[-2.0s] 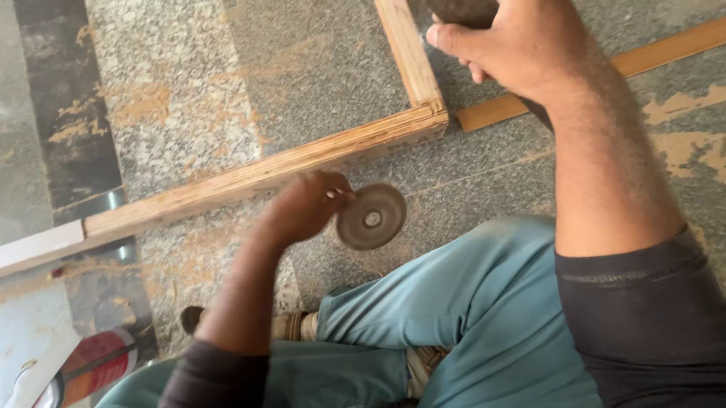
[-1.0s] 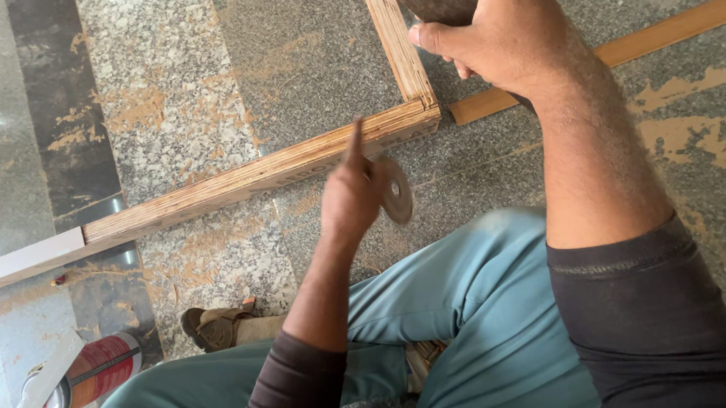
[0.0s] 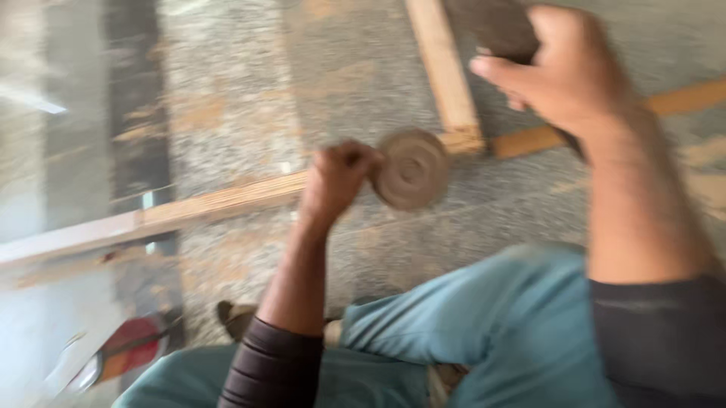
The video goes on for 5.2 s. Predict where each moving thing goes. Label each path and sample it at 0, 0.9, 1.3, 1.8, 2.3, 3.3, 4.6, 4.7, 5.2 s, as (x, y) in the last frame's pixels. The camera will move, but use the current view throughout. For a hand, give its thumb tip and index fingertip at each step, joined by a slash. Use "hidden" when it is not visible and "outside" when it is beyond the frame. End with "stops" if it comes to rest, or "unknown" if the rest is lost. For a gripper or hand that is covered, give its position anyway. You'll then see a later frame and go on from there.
round brown grinding disc: (410, 170) (364, 269) stops
wood-grain laminate strip with dark backing: (497, 27) hidden hidden hidden (401, 54) (376, 97) (357, 177) (329, 172) (191, 117)
left hand: (375, 159)/(372, 158) (144, 237)/(158, 214) (143, 209)/(135, 198) (159, 207)/(128, 202) (163, 212)/(132, 205) (121, 212)/(118, 210) (158, 254)/(129, 233) (200, 259)/(151, 219) (265, 233)/(230, 208)
right hand: (478, 66)/(495, 47) (421, 140)/(433, 133) (425, 141)/(437, 133) (429, 140)/(442, 132) (427, 136)/(439, 128) (427, 126)/(435, 115) (411, 171)/(392, 137) (388, 168)/(371, 127) (196, 122)/(113, 86)

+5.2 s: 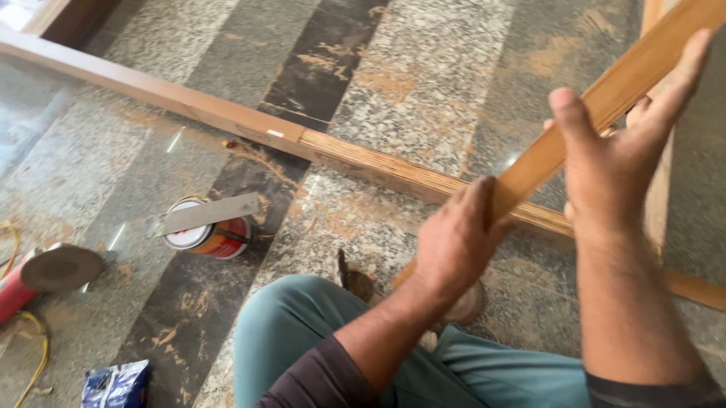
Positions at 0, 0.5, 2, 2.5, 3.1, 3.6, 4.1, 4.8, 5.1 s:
wood-grain laminate strip with dark backing: (601, 104) (468, 118) (440, 162) (406, 148) (405, 148) (405, 150) stops
left hand: (515, 222)/(489, 179) (284, 113)/(287, 96) (301, 130)/(307, 111) (301, 130)/(309, 112) (303, 127)/(310, 110) (305, 130)/(311, 113) (305, 131)/(309, 117) (295, 130)/(316, 96) (313, 140)/(324, 104)
right hand: (567, 104)/(674, 58) (490, 156)/(493, 108) (447, 192)/(445, 149) (382, 162)/(383, 135) (384, 166)/(385, 138) stops

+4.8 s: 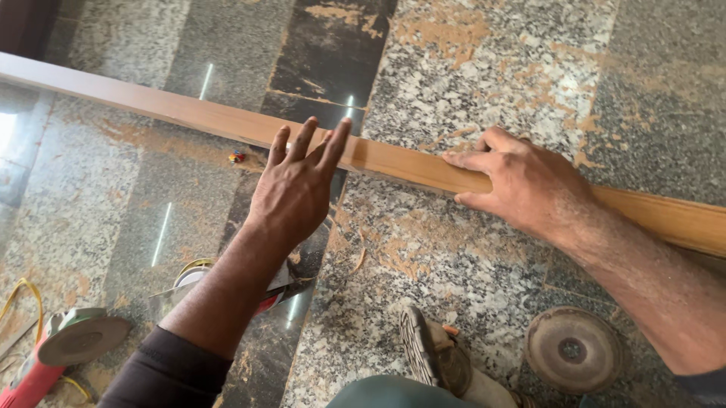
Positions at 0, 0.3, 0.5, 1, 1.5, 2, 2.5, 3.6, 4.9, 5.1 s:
wood-grain laminate strip with dark backing: (488, 181) (492, 183) (484, 182) (483, 183) (531, 204) (482, 193) (470, 198) (528, 223) (575, 232) (588, 236)
left hand: (320, 167)/(341, 112) (348, 176)/(355, 120) (366, 182)/(369, 136) (366, 178)/(370, 142) (419, 203)/(423, 151) (435, 189)/(431, 151) (436, 184)/(431, 153) (466, 199)/(437, 146) (551, 220)/(523, 145) (596, 244)/(587, 165)
right hand: (462, 208)/(453, 161) (461, 210)/(452, 162) (455, 215)/(450, 163) (451, 212)/(452, 163) (461, 210)/(468, 164) (466, 233)/(473, 195) (467, 243)/(469, 206) (564, 293)/(559, 244) (650, 307)/(657, 264) (693, 325)/(701, 272)

